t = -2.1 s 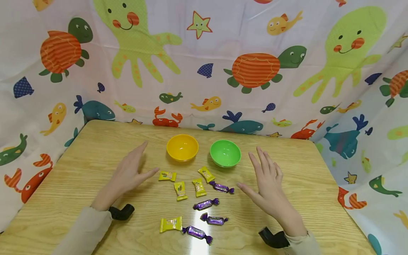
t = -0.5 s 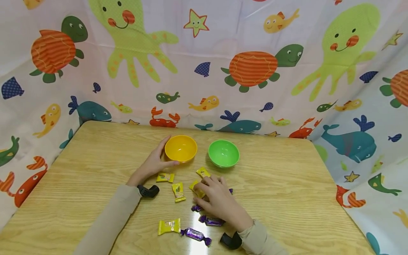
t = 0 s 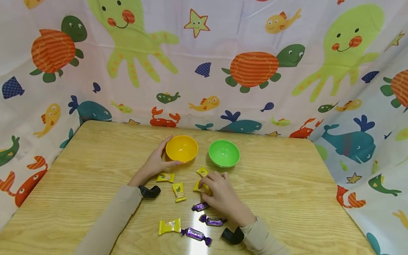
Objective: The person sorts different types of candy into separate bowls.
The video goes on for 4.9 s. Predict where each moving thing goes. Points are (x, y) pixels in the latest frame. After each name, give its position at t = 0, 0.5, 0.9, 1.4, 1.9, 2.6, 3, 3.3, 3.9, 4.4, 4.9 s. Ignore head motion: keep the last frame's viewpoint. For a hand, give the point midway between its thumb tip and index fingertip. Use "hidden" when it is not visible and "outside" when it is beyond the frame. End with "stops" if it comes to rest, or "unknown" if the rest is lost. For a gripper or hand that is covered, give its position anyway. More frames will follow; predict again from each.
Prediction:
yellow wrapped candy: (198, 186) (201, 165) (190, 147) (180, 154) stops
yellow wrapped candy: (203, 172) (203, 172) (203, 172) (203, 172) (203, 172) (203, 172) (202, 173) (201, 175) (199, 177) (199, 159) (181, 149)
right hand: (203, 189) (201, 167) (188, 149) (183, 153) (183, 152) (203, 165) (205, 176) (203, 177) (204, 178) (197, 159) (183, 150)

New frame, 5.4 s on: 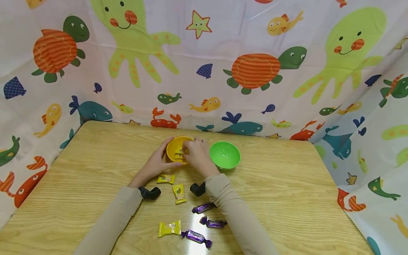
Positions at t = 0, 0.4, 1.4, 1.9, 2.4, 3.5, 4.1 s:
yellow wrapped candy: (179, 193) (179, 193) (178, 191) (177, 193) (178, 194) (181, 166) (179, 151)
right hand: (185, 152) (185, 152) (180, 193) (182, 195) (186, 196) (186, 171) (185, 154)

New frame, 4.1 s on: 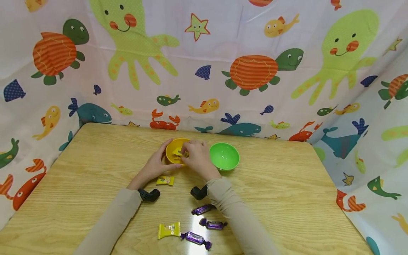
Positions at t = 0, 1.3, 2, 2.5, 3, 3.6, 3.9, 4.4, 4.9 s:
yellow wrapped candy: (169, 230) (169, 230) (168, 230) (167, 232) (166, 225) (176, 168) (183, 150) (179, 157) (178, 157)
right hand: (184, 155) (174, 181) (176, 232) (178, 231) (177, 224) (182, 172) (187, 153) stops

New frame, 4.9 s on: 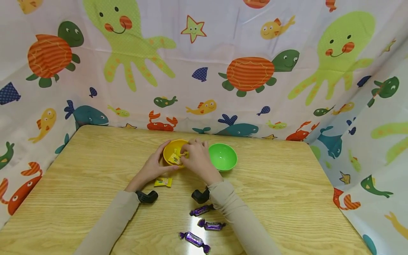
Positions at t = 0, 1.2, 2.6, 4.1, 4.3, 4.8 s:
yellow wrapped candy: (163, 182) (161, 184) (169, 198) (178, 157) stops
right hand: (184, 155) (167, 192) (174, 199) (182, 159) (182, 158) (191, 155)

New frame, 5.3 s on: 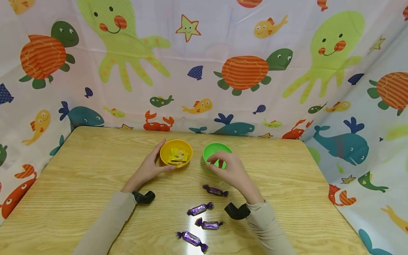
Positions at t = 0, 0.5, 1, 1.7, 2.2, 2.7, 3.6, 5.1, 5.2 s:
purple twist-wrapped candy: (215, 191) (215, 191) (215, 191) (215, 191) (215, 191) (217, 189) (220, 154) (214, 160) (214, 160)
right hand: (208, 164) (221, 178) (218, 188) (216, 191) (217, 190) (220, 189) (223, 155) (209, 182) (208, 187)

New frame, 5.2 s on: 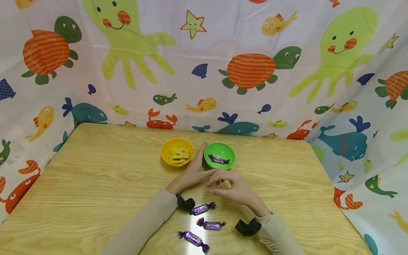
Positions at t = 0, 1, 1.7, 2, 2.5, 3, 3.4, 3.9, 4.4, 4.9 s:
purple twist-wrapped candy: (202, 209) (201, 208) (203, 202) (210, 179) (218, 152) (216, 155) stops
right hand: (211, 187) (204, 207) (208, 200) (216, 178) (219, 153) (219, 156) (219, 154) (218, 166) (215, 208) (215, 225)

